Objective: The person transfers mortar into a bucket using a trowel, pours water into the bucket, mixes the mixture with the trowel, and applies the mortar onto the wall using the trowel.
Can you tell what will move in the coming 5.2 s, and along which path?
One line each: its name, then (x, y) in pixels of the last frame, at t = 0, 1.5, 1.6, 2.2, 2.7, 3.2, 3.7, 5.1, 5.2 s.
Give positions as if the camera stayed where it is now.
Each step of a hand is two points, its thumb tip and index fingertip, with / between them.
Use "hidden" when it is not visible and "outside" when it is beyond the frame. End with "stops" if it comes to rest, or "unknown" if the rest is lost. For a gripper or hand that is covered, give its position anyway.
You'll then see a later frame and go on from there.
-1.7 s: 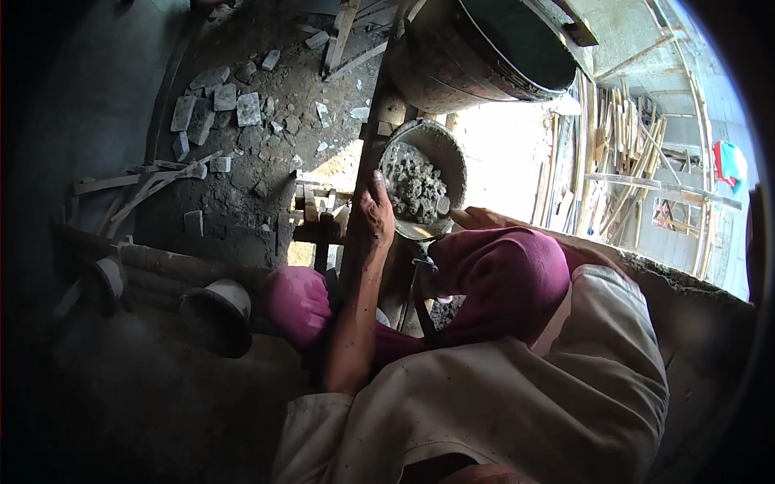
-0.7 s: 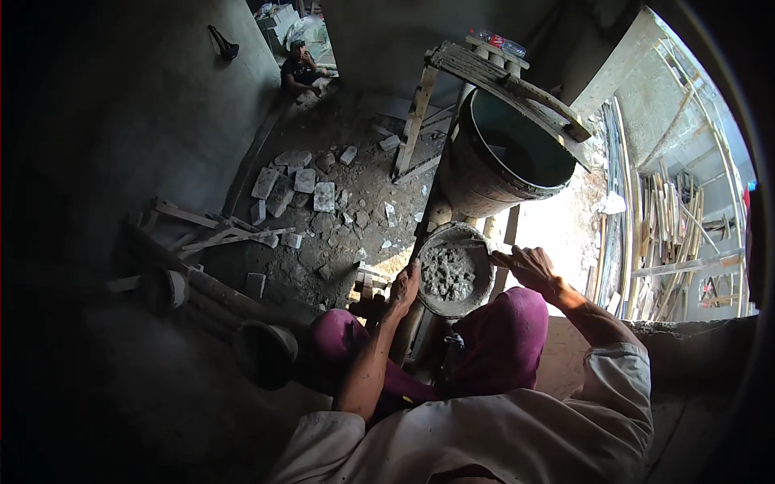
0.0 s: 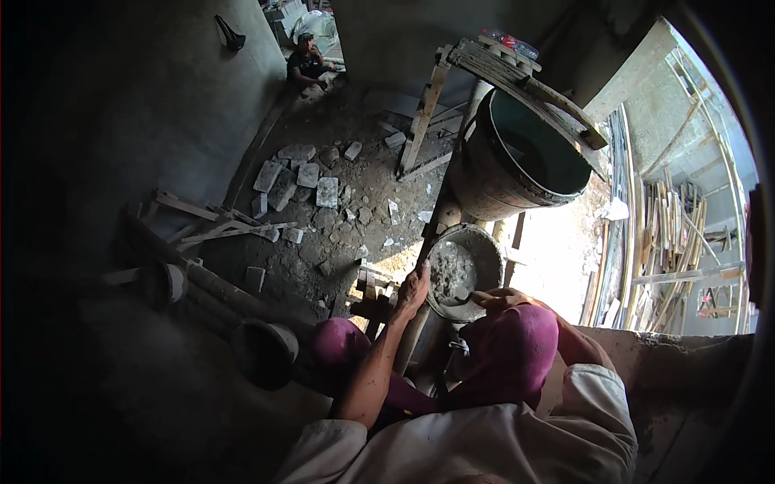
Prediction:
pointed trowel with wooden handle: (460, 296) (481, 274) (481, 264) (480, 289) (480, 278) (485, 271) (470, 283) (481, 270) (491, 272)
right hand: (490, 305)/(486, 298) (504, 302)/(495, 289) (507, 296)/(498, 282) (499, 302)/(494, 288) (496, 301)/(494, 292) (503, 297)/(500, 291) (496, 304)/(492, 295) (501, 287)/(498, 284) (500, 298)/(500, 288)

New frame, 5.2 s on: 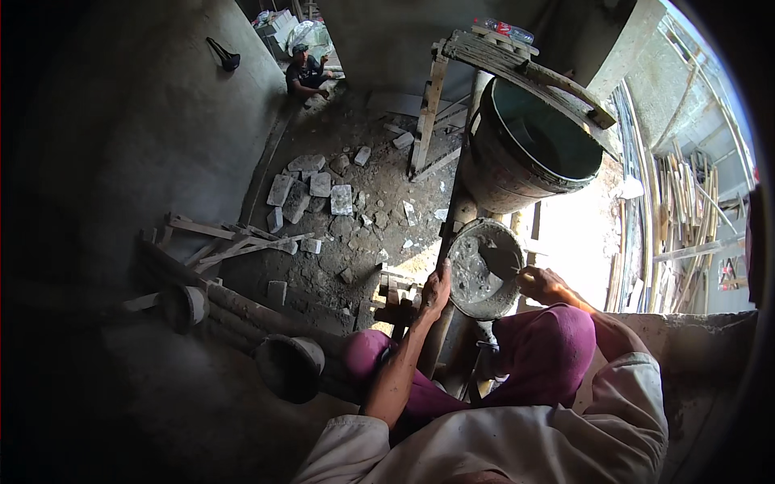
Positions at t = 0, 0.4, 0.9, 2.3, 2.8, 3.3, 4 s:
small black mortar bucket: (483, 269) (480, 267) (480, 267) (478, 269) (472, 271) (476, 267) (444, 309)
pointed trowel with wooden handle: (506, 264) (492, 287) (495, 280) (491, 288) (522, 268) (575, 271) (621, 217)
left hand: (443, 262)/(439, 264) (441, 259)/(439, 263) (443, 258)/(439, 266) (442, 266)/(437, 268) (441, 262)/(440, 272) (468, 301)/(449, 304) (414, 350)/(412, 352)
right hand: (518, 289)/(517, 279) (515, 294)/(512, 284) (518, 297)/(512, 290) (523, 303)/(512, 294) (550, 307)/(549, 289) (552, 302)/(561, 296) (603, 284)/(613, 279)

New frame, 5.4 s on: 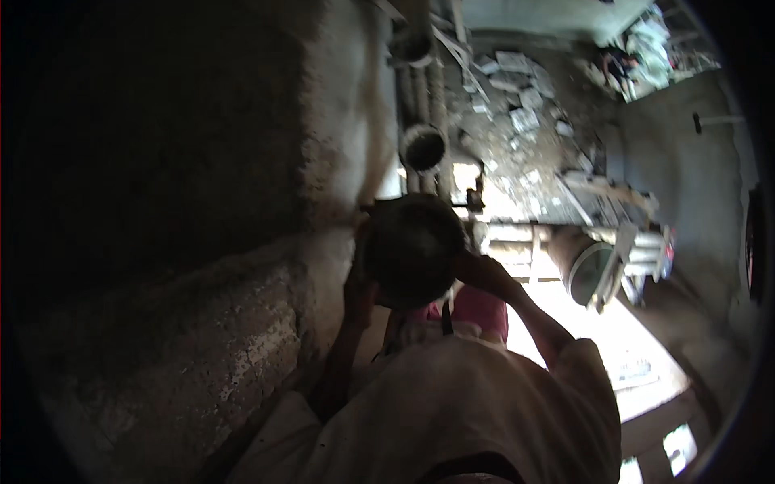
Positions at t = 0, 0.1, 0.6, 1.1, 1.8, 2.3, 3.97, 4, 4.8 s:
small black mortar bucket: (412, 250) (403, 261) (354, 281) (330, 241) (323, 192) (306, 180) (326, 168) (325, 165) (325, 136)
pointed trowel with wooden handle: (438, 258) (432, 269) (384, 281) (325, 232) outside (248, 107) (322, 118) (331, 127) (378, 25)
left hand: (374, 284)/(368, 263) (373, 296)/(365, 276) (339, 319)/(330, 307) (325, 275)/(316, 267) (322, 245)/(313, 229) (297, 211)/(290, 209) (313, 198)/(302, 193) (312, 194)/(301, 188) (314, 167)/(306, 163)
right hand: (460, 270)/(461, 264) (449, 279)/(449, 275) (394, 292)/(395, 286) (348, 242)/(351, 251) (318, 21)/(331, 16) (279, 120)/(279, 116) (334, 123)/(333, 117) (345, 131)/(344, 125) (368, 59)/(376, 56)

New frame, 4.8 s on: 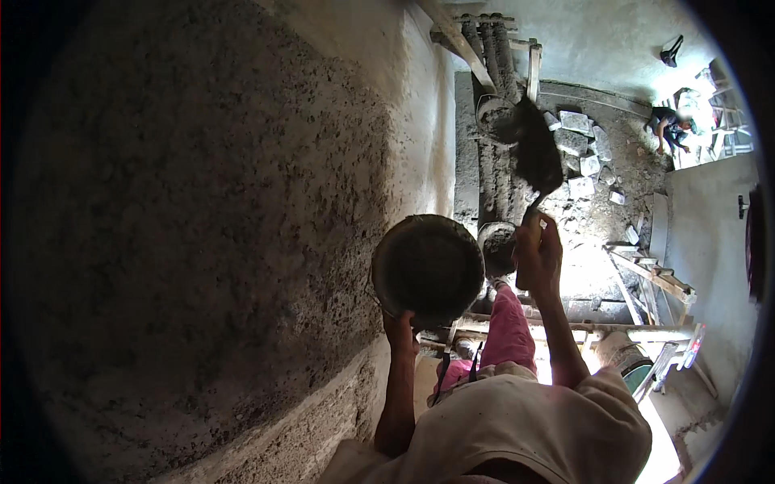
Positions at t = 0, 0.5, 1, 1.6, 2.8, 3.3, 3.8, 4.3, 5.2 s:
small black mortar bucket: (427, 270) (412, 320) (428, 296) (434, 267) (425, 286) (418, 330) (395, 345) (420, 306) (426, 308)
pointed trowel with wooden handle: (541, 169) (149, 244) (448, 300) (536, 181) (451, 299) (544, 221) (348, 324) (453, 314) (502, 212)
left hand: (414, 312)/(402, 297) (398, 370)/(382, 356) (402, 333)/(388, 311) (423, 302)/(409, 293) (404, 329)/(393, 311) (402, 368)/(391, 354) (389, 382)/(373, 378) (398, 347)/(379, 326) (408, 342)/(393, 331)
right hand: (522, 227)/(528, 216) (217, 367)/(209, 309) (465, 313)/(467, 309) (507, 223)/(517, 215) (481, 324)/(478, 326) (491, 265)/(508, 255) (393, 383)/(391, 369) (481, 334)/(478, 318) (478, 240)/(491, 236)

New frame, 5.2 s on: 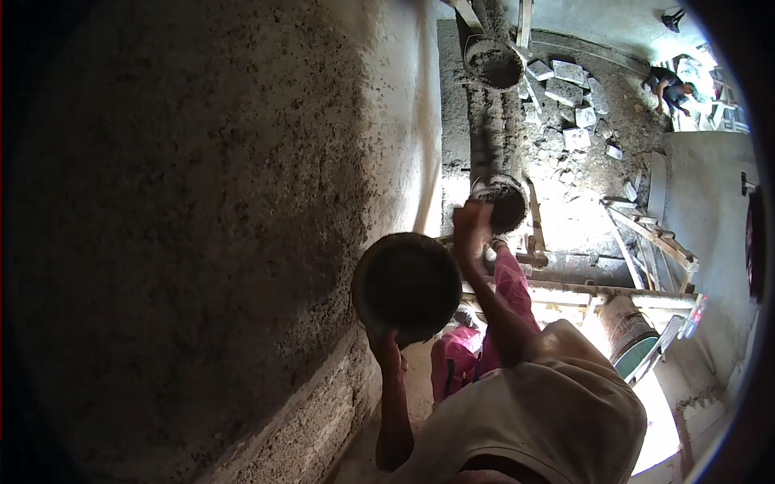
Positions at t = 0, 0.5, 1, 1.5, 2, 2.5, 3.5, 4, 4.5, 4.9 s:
small black mortar bucket: (407, 288) (383, 330) (393, 260) (364, 273) (361, 314) (381, 310) (366, 366) (373, 429) (405, 401) (390, 418)
pointed trowel with wooden handle: (487, 169) (335, 344) (420, 282) (564, 17) hidden (413, 315) (160, 456) (403, 430) (427, 438) outside
left hand: (391, 331)/(373, 319) (375, 376)/(357, 359) (368, 316)/(343, 291) (357, 329)/(340, 314) (362, 377)/(338, 360) (363, 354)/(340, 332) (366, 406)/(342, 390) (364, 453)/(345, 437) (387, 430)/(371, 413) (383, 448)/(367, 433)
right hand: (460, 207)/(475, 199) (412, 393)/(401, 363) (448, 297)/(450, 297) (510, 149)/(517, 121) unknown

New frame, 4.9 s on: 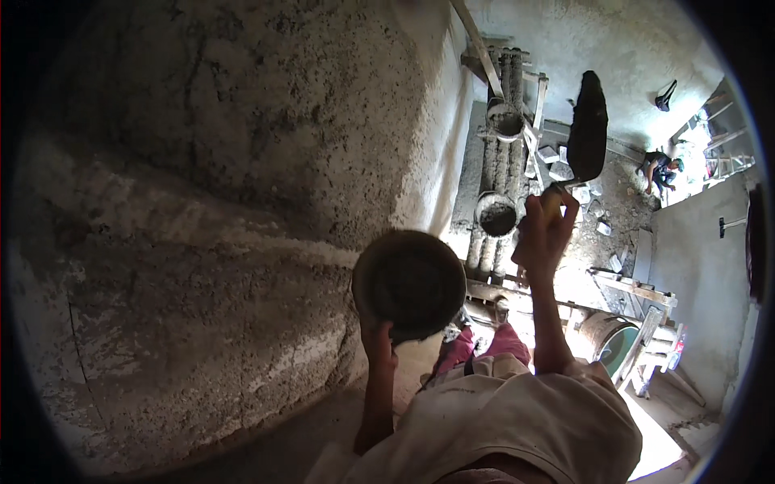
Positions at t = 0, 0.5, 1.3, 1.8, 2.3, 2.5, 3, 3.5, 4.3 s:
small black mortar bucket: (409, 284) (375, 317) (427, 277) (395, 297) (388, 310) (394, 302) (428, 266) (385, 278) (398, 269)
pointed trowel with wooden handle: (585, 155) (196, 337) (444, 296) (547, 168) (230, 304) (424, 303) (428, 297) (534, 144) (429, 243)
left hand: (390, 322)/(376, 310) (359, 354)/(343, 342) (400, 307)/(388, 289) (377, 328)/(360, 314) (365, 350)/(352, 338) (370, 330)/(357, 315) (396, 288)/(387, 270) (368, 311)/(354, 299) (373, 298)/(357, 281)
right hand: (531, 199)/(544, 194) (231, 368)/(218, 332) (468, 310)/(464, 318) (476, 215)/(498, 205) (309, 379)/(284, 352) (445, 324)/(444, 312) (448, 301)/(443, 309) (495, 187)/(508, 184) (457, 277)/(451, 256)

